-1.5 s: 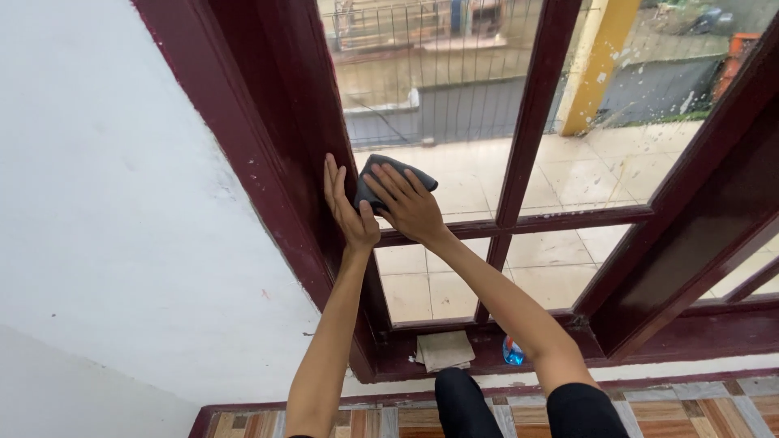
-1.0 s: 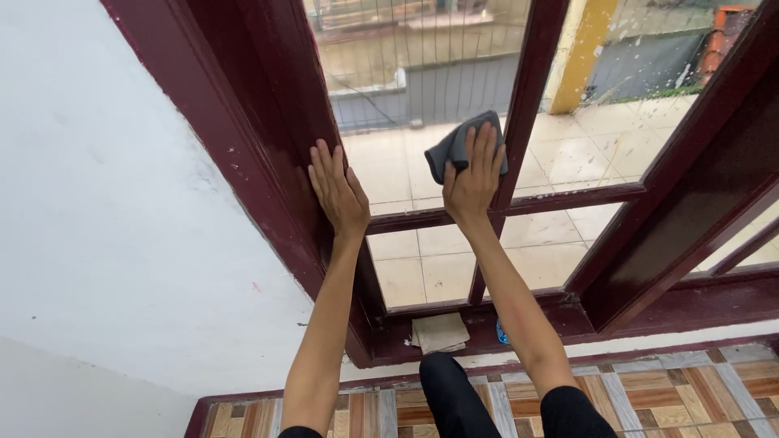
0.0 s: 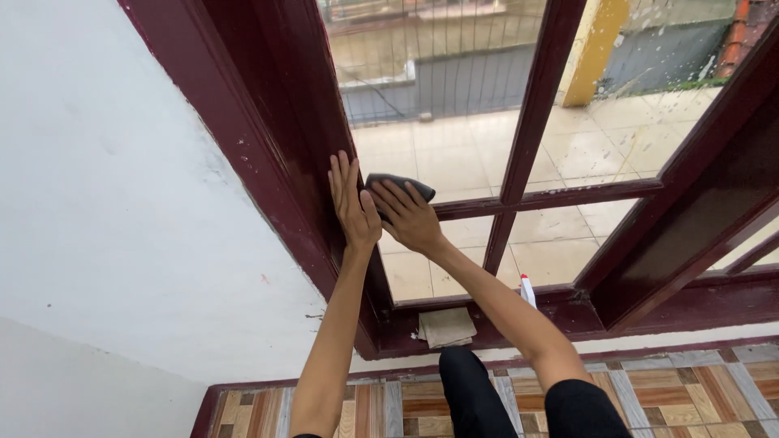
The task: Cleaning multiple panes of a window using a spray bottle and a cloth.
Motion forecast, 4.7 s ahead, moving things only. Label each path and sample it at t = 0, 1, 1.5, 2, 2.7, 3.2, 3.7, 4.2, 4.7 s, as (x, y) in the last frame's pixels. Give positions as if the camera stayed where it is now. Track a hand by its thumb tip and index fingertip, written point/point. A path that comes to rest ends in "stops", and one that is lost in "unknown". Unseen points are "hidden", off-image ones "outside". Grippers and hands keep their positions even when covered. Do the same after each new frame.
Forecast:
dark gray cleaning cloth: (397, 195) (396, 230) (512, 230) (431, 235) (406, 196) (398, 210) (381, 108) (393, 162) (389, 81)
left hand: (361, 189)/(356, 159) (387, 262)/(366, 235) (405, 257)/(387, 230) (398, 259)/(381, 234) (379, 255)/(373, 224) (367, 240)/(363, 206) (371, 222)/(354, 195) (368, 199)/(346, 170) (380, 189)/(353, 165)
right hand: (373, 221)/(369, 192) (373, 253)/(366, 229) (491, 246)/(493, 219) (405, 256)/(401, 231) (371, 231)/(370, 184) (377, 222)/(365, 201) (357, 121)/(339, 89) (372, 176)/(354, 157) (365, 99)/(341, 67)

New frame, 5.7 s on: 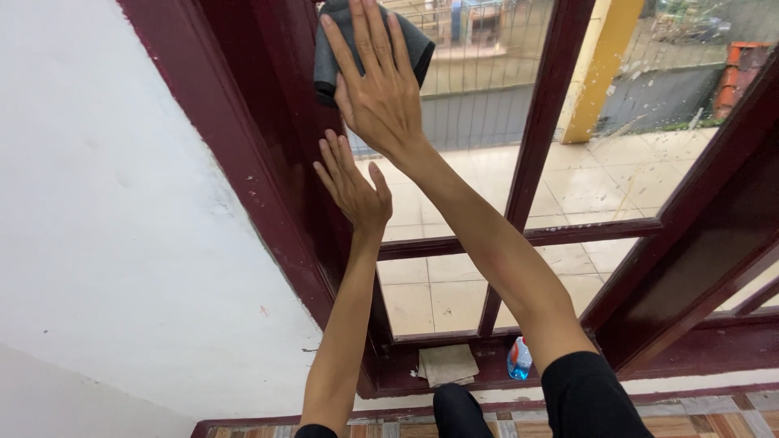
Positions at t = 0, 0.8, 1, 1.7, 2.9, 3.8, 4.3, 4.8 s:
dark gray cleaning cloth: (370, 51) (475, 45) (477, 43) (495, 48) (476, 97) (429, 56) (455, 56) (488, 165)
left hand: (367, 162)/(339, 139) (370, 155)/(333, 130) (367, 149)/(334, 123) (368, 155)/(336, 126) (366, 182)/(338, 155) (366, 184)/(343, 157) (363, 184)/(342, 157) (373, 186)/(350, 157)
right hand: (346, 63)/(326, 18) (489, 38)/(485, 2) (423, 64)/outside (436, 59)/(515, 1) (423, 105)/(487, 56) (375, 75)/(429, 12) (410, 74)/(455, 7) (444, 188)/(491, 140)

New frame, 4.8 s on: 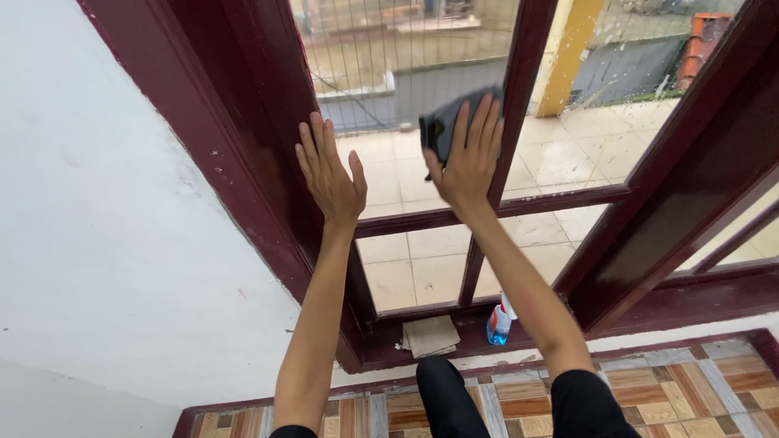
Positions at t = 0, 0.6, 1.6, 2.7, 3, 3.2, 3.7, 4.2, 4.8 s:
dark gray cleaning cloth: (461, 125) (443, 162) (397, 153) (386, 189) (430, 130) (447, 92) (445, 165) (442, 175) (470, 74)
left hand: (351, 151)/(327, 121) (352, 159)/(328, 130) (331, 172)/(318, 148) (326, 183)/(317, 155) (338, 176)/(325, 151) (344, 172)/(328, 151) (352, 167)/(335, 149) (341, 170)/(334, 149) (345, 164)/(336, 143)
right hand: (420, 150)/(464, 101) (405, 175)/(444, 141) (368, 179)/(365, 146) (374, 207)/(357, 194) (408, 150)/(397, 123) (424, 109)/(427, 75) (420, 181)/(434, 151) (417, 191)/(435, 162) (432, 88)/(475, 42)

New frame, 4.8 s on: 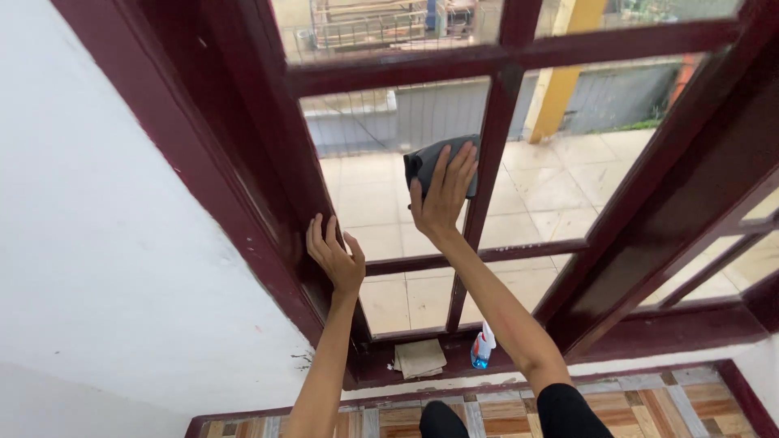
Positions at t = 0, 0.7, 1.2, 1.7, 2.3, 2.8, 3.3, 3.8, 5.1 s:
dark gray cleaning cloth: (443, 169) (444, 135) (431, 139) (373, 144) (384, 132) (345, 135) (372, 179) (447, 134) (423, 180)
left hand: (341, 232)/(334, 216) (350, 150)/(330, 115) (335, 152)/(323, 123) (309, 164)/(299, 128) (315, 171)/(303, 126) (311, 177)/(301, 137) (323, 188)/(309, 154) (354, 199)/(341, 159) (391, 212)/(379, 181)
right hand: (413, 177)/(447, 146) (417, 159)/(432, 116) (400, 164)/(421, 123) (358, 172)/(342, 137) (370, 159)/(348, 125) (326, 166)/(301, 133) (369, 196)/(338, 181) (429, 160)/(422, 126) (438, 175)/(438, 156)

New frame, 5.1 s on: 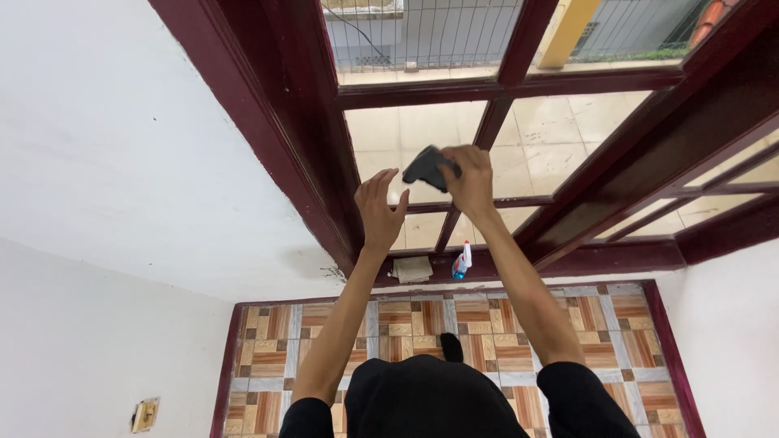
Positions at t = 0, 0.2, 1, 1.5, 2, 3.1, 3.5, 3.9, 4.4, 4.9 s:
dark gray cleaning cloth: (430, 169) (410, 226) (411, 281) (431, 286) (431, 280) (419, 288) (409, 269) (420, 219) (440, 146) (447, 133)
left hand: (406, 190)/(399, 170) (399, 221)/(396, 209) (390, 278)/(392, 268) (398, 281)/(396, 280) (440, 302)/(435, 288) (400, 292)/(404, 281) (388, 274)/(389, 265) (398, 222)/(398, 214) (417, 139)/(417, 135) (424, 119)/(423, 117)
right hand: (440, 165)/(442, 155) (417, 220)/(419, 209) (426, 275)/(425, 267) (444, 283)/(441, 273) (440, 281)/(443, 271) (438, 280)/(431, 273) (434, 262)/(429, 254) (450, 211)/(451, 200) (466, 140)/(472, 128) (432, 146)/(427, 124)

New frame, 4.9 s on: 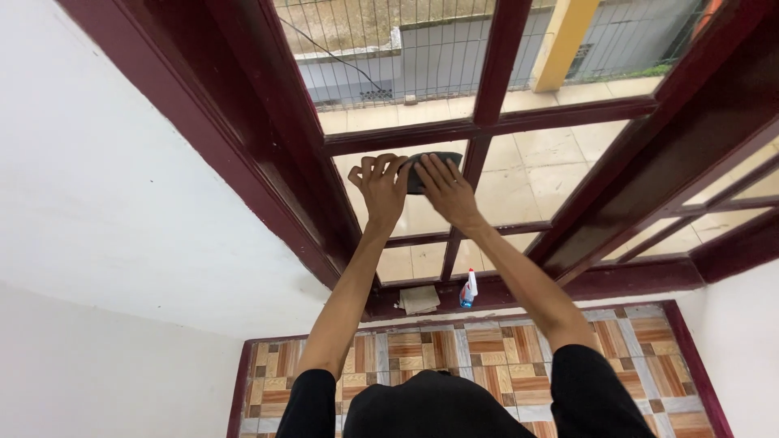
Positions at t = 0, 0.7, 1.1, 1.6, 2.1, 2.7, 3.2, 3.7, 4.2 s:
dark gray cleaning cloth: (432, 172) (410, 168) (365, 168) (446, 165) (413, 169) (362, 171) (366, 186) (366, 175) (441, 164)
left hand: (408, 160)/(407, 159) (346, 178)/(333, 156) (339, 185)/(336, 158) (352, 175)/(354, 146) (334, 177)/(338, 145) (343, 206)/(327, 175) (343, 211)/(333, 180) (352, 204)/(335, 177) (353, 205)/(337, 176)
right hand: (420, 183)/(413, 163) (396, 191)/(389, 166) (348, 194)/(333, 172) (426, 183)/(435, 155) (396, 190)/(393, 164) (338, 191)/(333, 163) (350, 207)/(343, 180) (349, 194)/(343, 168) (416, 174)/(435, 149)

